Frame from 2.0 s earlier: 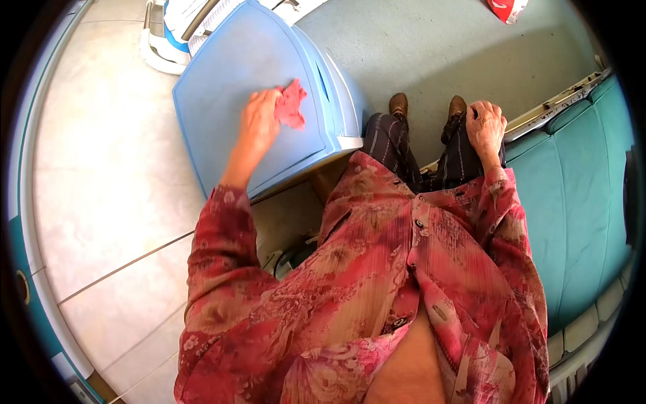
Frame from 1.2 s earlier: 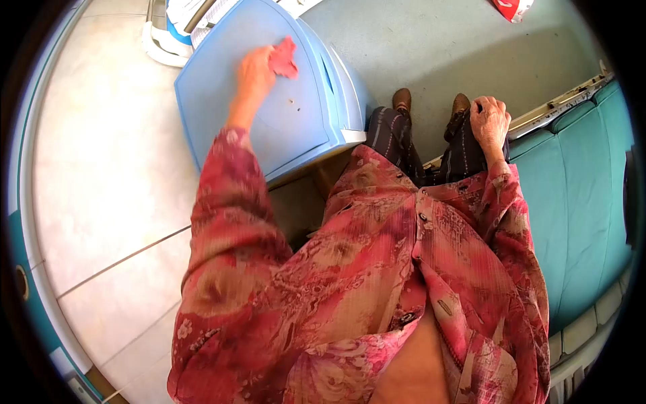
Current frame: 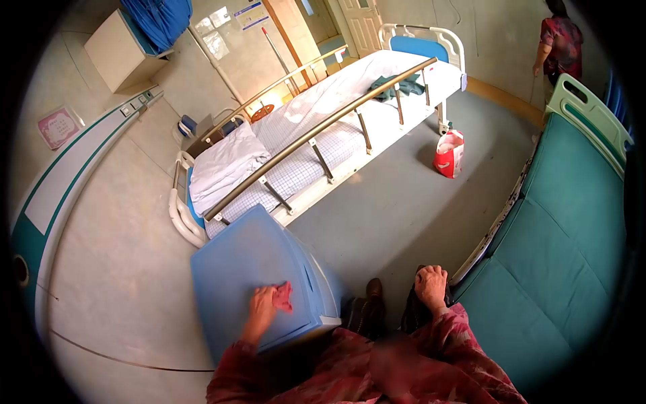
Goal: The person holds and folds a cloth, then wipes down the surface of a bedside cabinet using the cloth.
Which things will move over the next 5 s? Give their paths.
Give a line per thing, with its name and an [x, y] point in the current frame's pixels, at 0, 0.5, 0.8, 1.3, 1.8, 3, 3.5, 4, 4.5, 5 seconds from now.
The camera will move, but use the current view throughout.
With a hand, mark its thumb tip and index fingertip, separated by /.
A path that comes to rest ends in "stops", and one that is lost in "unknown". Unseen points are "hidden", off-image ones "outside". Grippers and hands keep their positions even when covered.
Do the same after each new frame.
pink cloth: [282, 297] [258, 251] [267, 269] [280, 291] [271, 261] [287, 312] [270, 252] [268, 267] [270, 281] [271, 250]
left hand: [274, 298]/[275, 293] [252, 254]/[251, 248] [258, 273]/[257, 265] [270, 291]/[272, 284] [263, 265]/[263, 259] [280, 312]/[281, 306] [265, 257]/[264, 247] [256, 262]/[261, 252] [263, 292]/[264, 281] [264, 251]/[265, 244]

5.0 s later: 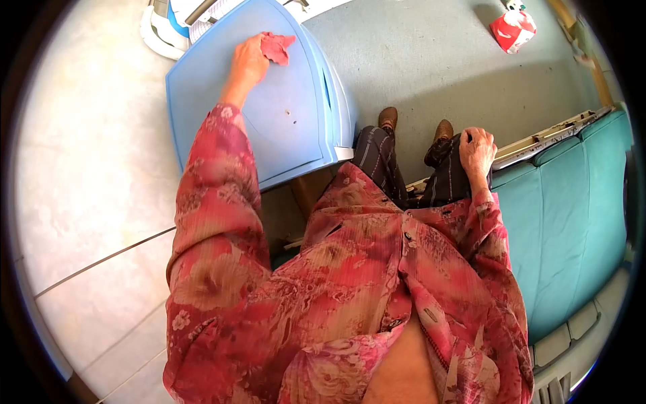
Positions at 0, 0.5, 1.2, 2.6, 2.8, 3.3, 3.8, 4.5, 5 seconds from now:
pink cloth: [276, 47] [284, 98] [273, 46] [279, 124] [265, 133] [194, 82] [294, 146] [235, 35] [296, 87]
left hand: [266, 49]/[268, 40] [280, 111]/[285, 99] [275, 53]/[280, 43] [279, 136]/[278, 131] [271, 141]/[264, 122] [192, 88]/[188, 81] [292, 159]/[291, 150] [236, 35]/[232, 29] [296, 95]/[294, 91]

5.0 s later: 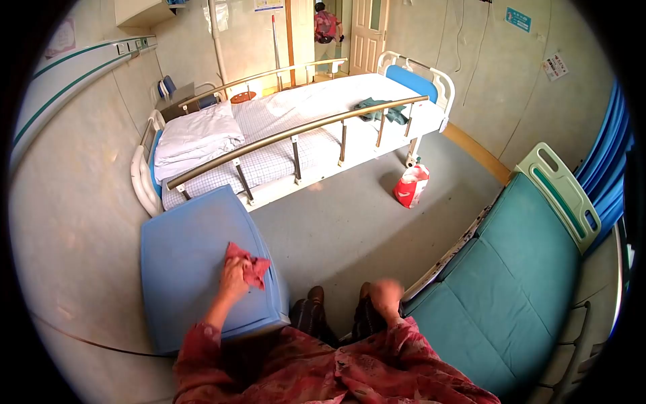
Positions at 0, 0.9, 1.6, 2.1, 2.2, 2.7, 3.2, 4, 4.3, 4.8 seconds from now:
pink cloth: [249, 266] [225, 217] [247, 258] [247, 238] [242, 220] [235, 202] [244, 307] [217, 195] [145, 243] [210, 247]
left hand: [249, 271]/[248, 268] [219, 221]/[220, 209] [246, 265]/[247, 261] [239, 241]/[244, 233] [237, 222]/[239, 217] [233, 206]/[236, 204] [245, 315]/[244, 307] [208, 199]/[205, 193] [142, 246]/[141, 241] [209, 254]/[210, 247]

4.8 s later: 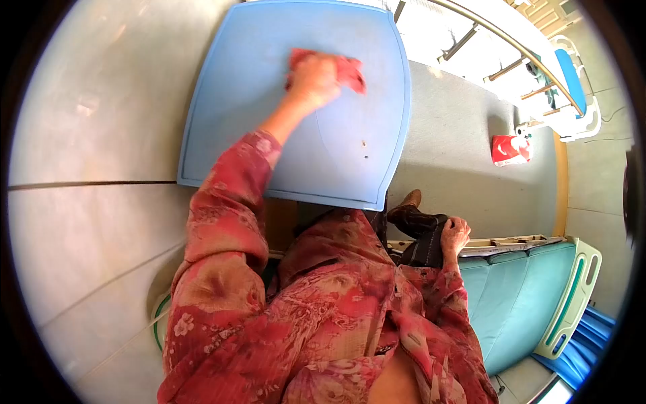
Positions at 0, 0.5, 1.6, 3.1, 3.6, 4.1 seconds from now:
pink cloth: [335, 71] [315, 133] [373, 161] [343, 168] [314, 150] [338, 116]
left hand: [329, 78]/[334, 70] [307, 137]/[315, 128] [360, 168]/[376, 150] [347, 208]/[363, 182] [354, 243]/[356, 236] [355, 244]/[360, 238]
right hand: [450, 221]/[450, 220] [452, 226]/[452, 224] [451, 223]/[451, 223] [361, 204]/[363, 181] [342, 155]/[333, 138] [362, 134]/[363, 122]

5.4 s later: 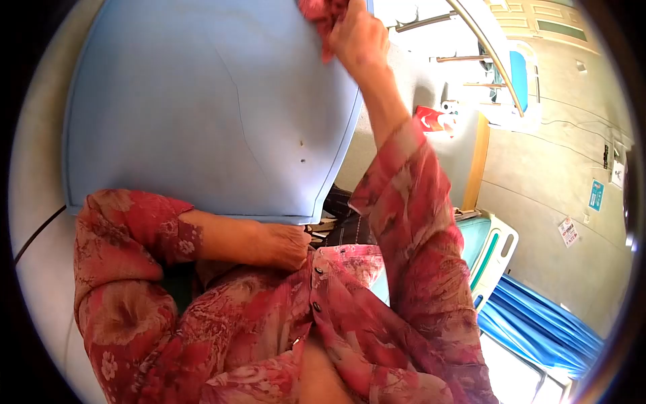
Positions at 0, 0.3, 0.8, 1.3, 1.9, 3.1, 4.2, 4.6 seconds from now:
pink cloth: [323, 14] [324, 37] [329, 17] [311, 139] [322, 23] [317, 120] outside [276, 155]
right hand: [340, 14]/[348, 10] [337, 51]/[351, 36] [345, 23]/[353, 20] [325, 161]/[334, 153] [338, 27]/[347, 15] [329, 137]/[341, 129] [303, 13]/[310, 8] [295, 180]/[300, 179]

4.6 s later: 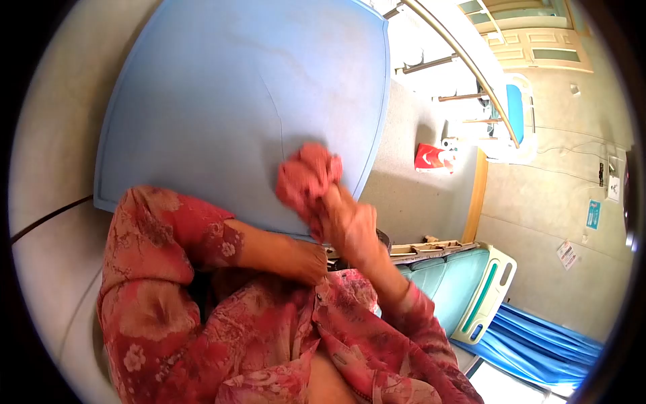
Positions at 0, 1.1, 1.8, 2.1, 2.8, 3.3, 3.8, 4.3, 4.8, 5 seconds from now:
pink cloth: [308, 180] [218, 117] [271, 198] [292, 196] [137, 151] outside outside [262, 198] [276, 163] [282, 137]
left hand: [307, 279]/[307, 273] [300, 273]/[302, 267] [327, 288]/[335, 284] [309, 211]/[303, 184] [128, 160]/[127, 129] [198, 2]/outside outside [247, 205]/[263, 179] [264, 168]/[274, 135] [271, 136]/[284, 107]
right hand: [322, 202]/[328, 201] [238, 138]/[243, 126] [304, 210]/[303, 199] [338, 232]/[347, 204] [377, 249]/[388, 242] [379, 242]/[386, 237] stops

